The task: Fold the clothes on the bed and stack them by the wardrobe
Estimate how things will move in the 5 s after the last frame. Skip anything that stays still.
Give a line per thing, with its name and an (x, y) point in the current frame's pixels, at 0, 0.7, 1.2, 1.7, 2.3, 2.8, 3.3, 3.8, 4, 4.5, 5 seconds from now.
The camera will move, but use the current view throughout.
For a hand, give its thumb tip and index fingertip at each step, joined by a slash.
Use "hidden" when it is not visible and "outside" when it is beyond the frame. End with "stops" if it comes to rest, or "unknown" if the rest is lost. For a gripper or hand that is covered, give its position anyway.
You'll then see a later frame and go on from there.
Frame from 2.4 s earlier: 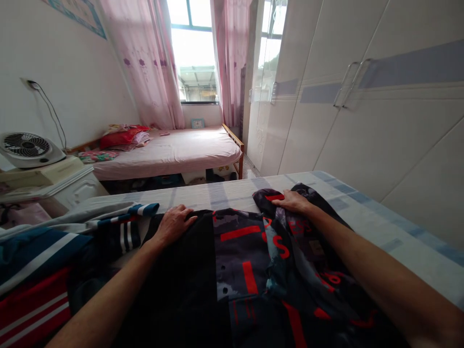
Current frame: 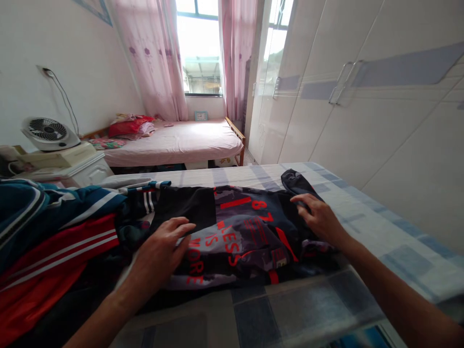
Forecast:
black hooded jacket with red print: (236, 242) (237, 241) (238, 241) (232, 240) (237, 228) (243, 239) (242, 232) (239, 228) (243, 229) (245, 248) (247, 244)
left hand: (190, 236)/(196, 228) (231, 233)/(237, 220) (228, 232)/(235, 220) (228, 231)/(235, 219) (226, 232)/(232, 218) (226, 231)/(232, 219) (221, 237)/(226, 223) (142, 296)/(175, 267) (140, 288)/(173, 264) (186, 239)/(191, 225) (188, 216)/(190, 205)
right hand: (299, 207)/(290, 202) (281, 201)/(279, 203) (267, 208)/(268, 208) (258, 215)/(260, 216) (277, 149)/(275, 150) (293, 189)/(301, 186) (339, 191)/(349, 184) (325, 240)/(330, 226) (358, 231)/(351, 220) (343, 206)/(355, 207) (382, 215)/(391, 211)

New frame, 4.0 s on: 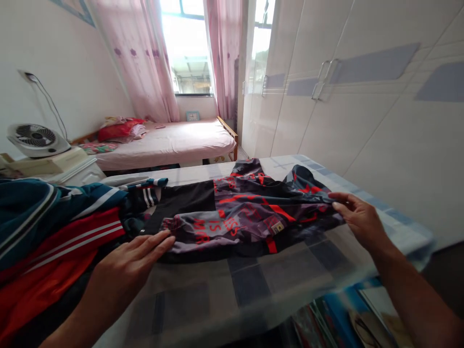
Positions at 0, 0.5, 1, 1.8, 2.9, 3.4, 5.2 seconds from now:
black hooded jacket with red print: (238, 215) (241, 234) (243, 232) (241, 228) (245, 240) (253, 236) (250, 233)
left hand: (150, 262)/(177, 242) (187, 223)/(191, 213) (187, 208)/(188, 199) (179, 196)/(184, 187) (162, 253)/(176, 244) (235, 181)/(233, 186) (192, 244)/(194, 237)
right hand: (332, 205)/(327, 198) (325, 189)/(335, 190) (357, 195)/(364, 191) (259, 175)/(265, 180) (293, 205)/(289, 197) (296, 193)/(288, 196) (286, 187)/(281, 190)

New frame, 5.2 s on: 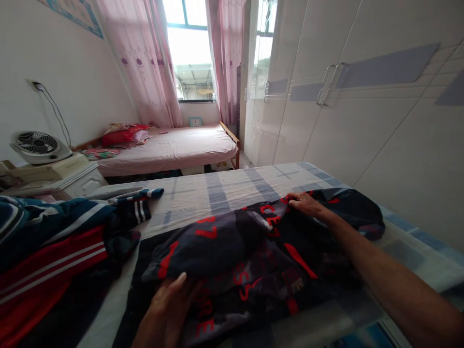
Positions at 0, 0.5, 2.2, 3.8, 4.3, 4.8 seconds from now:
black hooded jacket with red print: (250, 259) (250, 257) (251, 262) (232, 286) (164, 292) (177, 287)
left hand: (180, 276)/(184, 266) (179, 277)/(178, 260) (206, 289)/(208, 266) (279, 283)/(270, 247) unknown
right hand: (291, 202)/(285, 204) (282, 195)/(289, 204) (386, 194)/(382, 184) (276, 219)/(271, 215) outside/(87, 337) unknown

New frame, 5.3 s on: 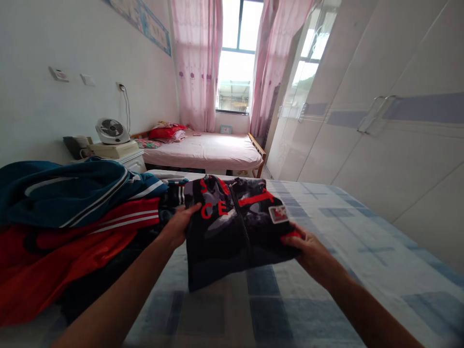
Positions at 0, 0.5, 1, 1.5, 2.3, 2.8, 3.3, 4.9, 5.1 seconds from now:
black hooded jacket with red print: (236, 227) (244, 239) (239, 240) (240, 243) (240, 243) (239, 240) (238, 243) (387, 226) (391, 229)
left hand: (202, 208)/(205, 206) (241, 256)/(253, 237) (234, 271)/(253, 250) (226, 237)/(227, 220) (205, 215)/(204, 207) (204, 216)/(202, 209) (204, 216)/(202, 209) (201, 223)/(204, 218) (204, 221)/(206, 218)
right hand: (283, 240)/(277, 225) (276, 208)/(273, 216) (262, 200)/(261, 200) (248, 229)/(247, 217) (280, 224)/(276, 224) (283, 221)/(265, 226) (261, 263)/(248, 252) (395, 239)/(398, 245) (404, 243)/(407, 248)

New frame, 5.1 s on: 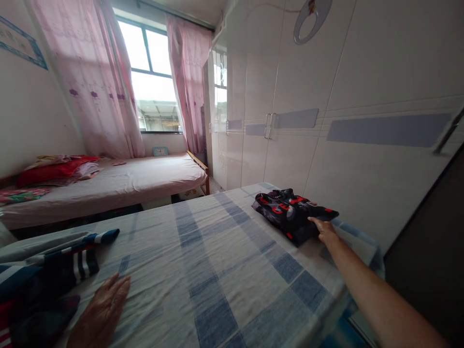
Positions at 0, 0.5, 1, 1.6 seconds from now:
black hooded jacket with red print: (291, 213) (234, 224) stops
left hand: (125, 288)/(133, 280) (127, 286)/(132, 280) (129, 284)/(133, 277) outside
right hand: (308, 212)/(310, 215) (279, 221)/(280, 215) (224, 242)/(224, 231) (220, 253)/(218, 243)

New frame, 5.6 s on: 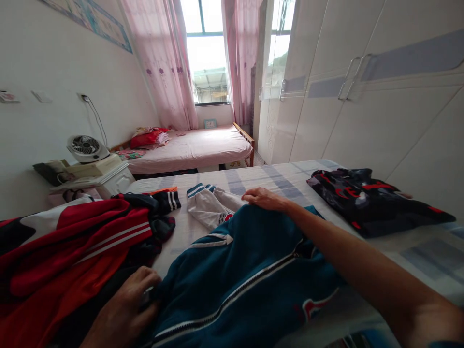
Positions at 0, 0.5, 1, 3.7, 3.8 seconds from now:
teal varsity jacket with white sleeves: (243, 276) (238, 280) (241, 226) stops
right hand: (245, 201)/(244, 206) (248, 199)/(247, 198) (282, 158)/(286, 149) (311, 175)/(313, 183) (306, 175)/(306, 178)

